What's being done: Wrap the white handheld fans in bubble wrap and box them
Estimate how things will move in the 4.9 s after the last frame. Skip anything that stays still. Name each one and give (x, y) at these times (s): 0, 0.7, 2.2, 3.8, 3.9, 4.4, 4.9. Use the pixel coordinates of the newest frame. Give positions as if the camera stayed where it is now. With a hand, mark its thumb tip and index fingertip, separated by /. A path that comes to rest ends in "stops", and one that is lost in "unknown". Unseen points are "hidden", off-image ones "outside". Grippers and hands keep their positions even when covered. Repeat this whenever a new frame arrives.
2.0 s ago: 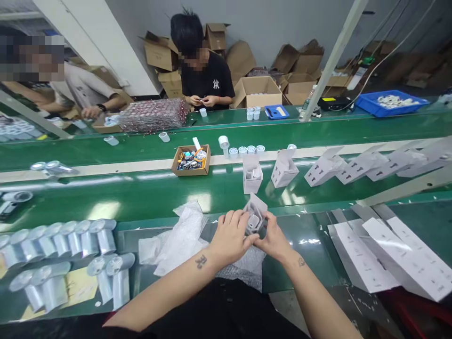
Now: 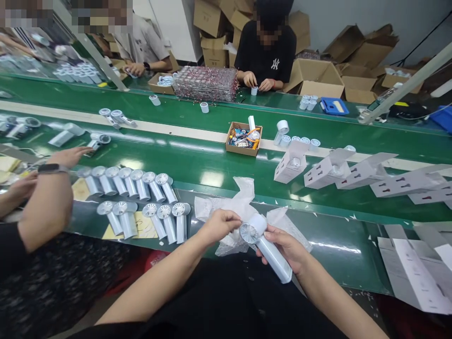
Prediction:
white handheld fan: (267, 247) (272, 255) (314, 228) (298, 222) stops
white handheld fan: (182, 220) (182, 220) (195, 214) (297, 256) (296, 267) (322, 290) (317, 224)
bubble wrap bag: (239, 226) (259, 208) (314, 236) (299, 222) stops
bubble wrap bag: hidden hidden (285, 227) (282, 220) (276, 218) (320, 289) (317, 225)
left hand: (241, 224)/(241, 228) (249, 242)/(259, 241) (203, 206)/(198, 218) (284, 254)/(291, 260) (296, 250)/(297, 256) (310, 285)/(313, 293) (178, 185)/(172, 192)
right hand: (262, 235)/(255, 229) (267, 236)/(268, 231) (315, 227)/(323, 221) (301, 242)/(301, 243) (298, 242)/(300, 251) (305, 251)/(296, 255) (298, 224)/(304, 218)

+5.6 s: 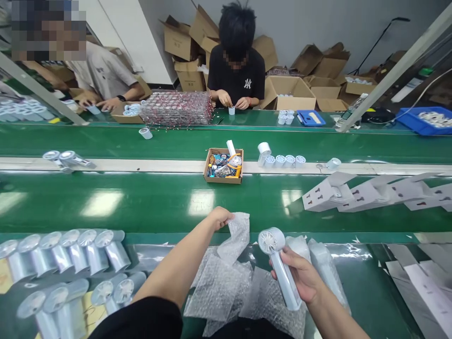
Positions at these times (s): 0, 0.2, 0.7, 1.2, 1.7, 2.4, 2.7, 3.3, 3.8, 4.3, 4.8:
white handheld fan: (280, 266) (279, 275) (303, 325) outside outside outside outside outside outside (289, 272) (290, 276)
white handheld fan: (130, 288) (130, 288) (130, 288) (130, 288) (130, 288) (130, 288) (130, 288) (130, 288) (130, 288) (135, 297) (157, 297)
bubble wrap bag: (235, 235) (258, 225) (259, 249) (275, 266) (277, 288) (284, 260) (288, 268) (280, 301) outside (288, 271) (290, 279)
left hand: (240, 212)/(233, 216) (257, 238)/(249, 237) (260, 267)/(257, 262) (270, 284)/(266, 279) (278, 299)/(272, 296) (261, 329)/(276, 335) (268, 307)/(276, 312) (280, 334)/(285, 317) outside (147, 306)/(135, 314) (158, 302)/(154, 311)
right hand: (280, 257)/(276, 251) (282, 267)/(270, 256) (308, 331)/(281, 292) outside/(284, 293) outside/(295, 318) outside/(288, 294) (293, 320)/(292, 305) (302, 334)/outside outside/(305, 335) (295, 284)/(299, 271) (210, 301)/(212, 287)

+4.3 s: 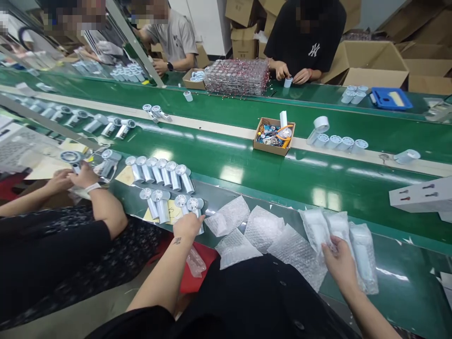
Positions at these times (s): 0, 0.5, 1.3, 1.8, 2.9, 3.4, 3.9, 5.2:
white handheld fan: (196, 209) (215, 209) (298, 266) (305, 265) (343, 289) (402, 247) (408, 256) (408, 256)
white handheld fan: (182, 204) (182, 204) (182, 204) (182, 204) (182, 204) (182, 204) (225, 201) (298, 258)
bubble wrap bag: (237, 249) (237, 249) (263, 217) (291, 220) (354, 296) (401, 249) (409, 258) (409, 258)
bubble wrap bag: (227, 216) (227, 216) (227, 216) (227, 216) (227, 216) (227, 216) (227, 216) (279, 206)
left hand: (205, 215)/(197, 218) (218, 210)/(213, 216) (266, 230)/(254, 225) (275, 224)/(277, 221) (329, 274)/(321, 258) (221, 201)/(220, 206) (232, 204)/(233, 214) (272, 235)/(279, 239)
right hand: (322, 241)/(328, 236) (260, 215)/(256, 213) (308, 261)/(282, 235) (304, 255)/(292, 231) (381, 315)/(396, 338) (389, 260)/(397, 255) (351, 219)/(348, 222) (291, 248)/(292, 239)

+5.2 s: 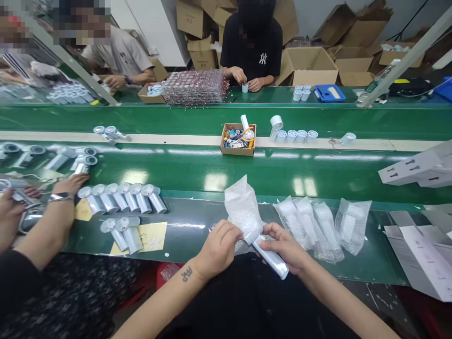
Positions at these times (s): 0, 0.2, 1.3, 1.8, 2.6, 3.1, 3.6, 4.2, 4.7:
white handheld fan: (267, 251) (265, 248) (278, 243) (317, 219) (339, 217) stops
white handheld fan: (154, 198) (154, 198) (154, 198) (154, 198) (274, 208) (303, 239) (274, 240) (284, 250) (282, 261)
bubble wrap bag: (242, 207) (246, 209) (275, 239) (317, 225) (339, 216) stops
bubble wrap bag: (278, 249) (278, 249) (278, 249) (278, 249) (278, 249) (259, 218) (259, 230) (267, 214) (282, 261)
left hand: (238, 236)/(245, 238) (237, 233)/(243, 232) (275, 232)/(273, 235) (238, 218)/(237, 219) (252, 223)/(253, 236) (239, 207)/(236, 206) (264, 225)/(261, 228) (274, 250)/(285, 258) (311, 297)/(307, 307)
right hand: (257, 243)/(261, 234) (259, 241)/(262, 225) (303, 238)/(296, 242) (312, 227)/(318, 209) (272, 199)/(269, 203) (304, 233)/(301, 230) (287, 243)/(272, 228) (284, 236)/(286, 230) (323, 255)/(309, 258)

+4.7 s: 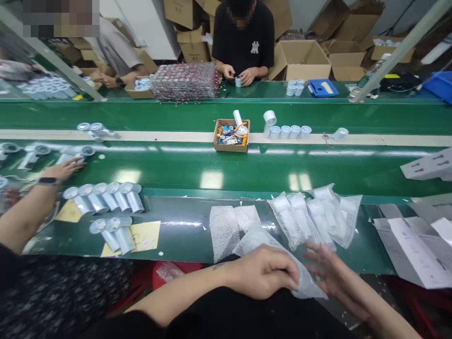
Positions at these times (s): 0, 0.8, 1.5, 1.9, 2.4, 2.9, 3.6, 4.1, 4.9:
white handheld fan: (275, 256) (302, 217) stops
white handheld fan: (122, 234) (117, 229) (248, 249) (228, 260) (222, 272) (236, 258) (259, 252) (258, 211) (251, 209)
white handheld fan: (104, 234) (104, 234) (104, 234) (104, 234) (104, 234) (104, 234) (104, 234) (104, 234) (226, 229)
bubble wrap bag: (275, 256) (302, 218) stops
bubble wrap bag: (223, 232) (223, 232) (223, 228) (227, 216) (228, 221) (225, 223) (264, 255) (259, 214) (251, 209)
left hand: (301, 290)/(298, 300) (139, 232)/(138, 240) (212, 248)/(212, 251) (211, 230)/(211, 232) (212, 239)/(214, 234) (220, 258)/(226, 257) (247, 229)/(254, 225) (170, 212)/(167, 207) (225, 238)/(230, 241)
right hand: (314, 249)/(302, 252) (258, 227)/(262, 221) (246, 251)/(249, 235) (223, 267)/(225, 243) (218, 277)/(222, 249) (231, 251)/(240, 246) (264, 260)/(259, 240) (253, 228)/(252, 219) (233, 224)/(238, 219)

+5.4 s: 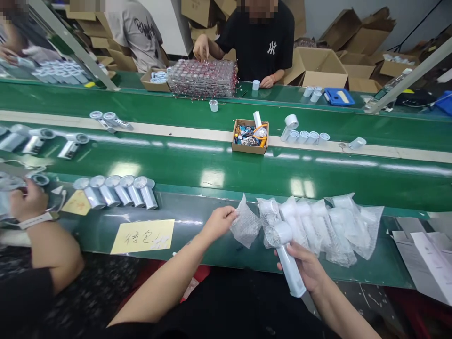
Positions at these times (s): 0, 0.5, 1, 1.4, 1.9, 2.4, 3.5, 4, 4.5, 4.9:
white handheld fan: (285, 256) (295, 250) (288, 256) (306, 272) (340, 312) outside (399, 161) (449, 165) (429, 165) hidden
bubble wrap bag: (245, 222) (248, 222) (292, 225) (357, 239) outside hidden outside outside outside hidden
white product box: hidden hidden hidden hidden hidden hidden (392, 179) (399, 183) (390, 176) (419, 161)
left hand: (235, 212)/(235, 219) (251, 249)/(250, 248) (263, 229)/(264, 232) (277, 254)/(289, 252) (331, 299)/(333, 303) outside/(428, 278) (412, 155)/(410, 157) (440, 160)/(440, 155) (425, 156)/(431, 159) (446, 173)/(444, 172)
right hand: (285, 245)/(280, 240) (290, 239)/(289, 240) (284, 247)/(277, 241) (306, 259)/(291, 239) (336, 280)/(335, 282) outside (393, 187)/(400, 171) (400, 184)/(407, 168) (384, 174)/(393, 157) (400, 177)/(401, 160)

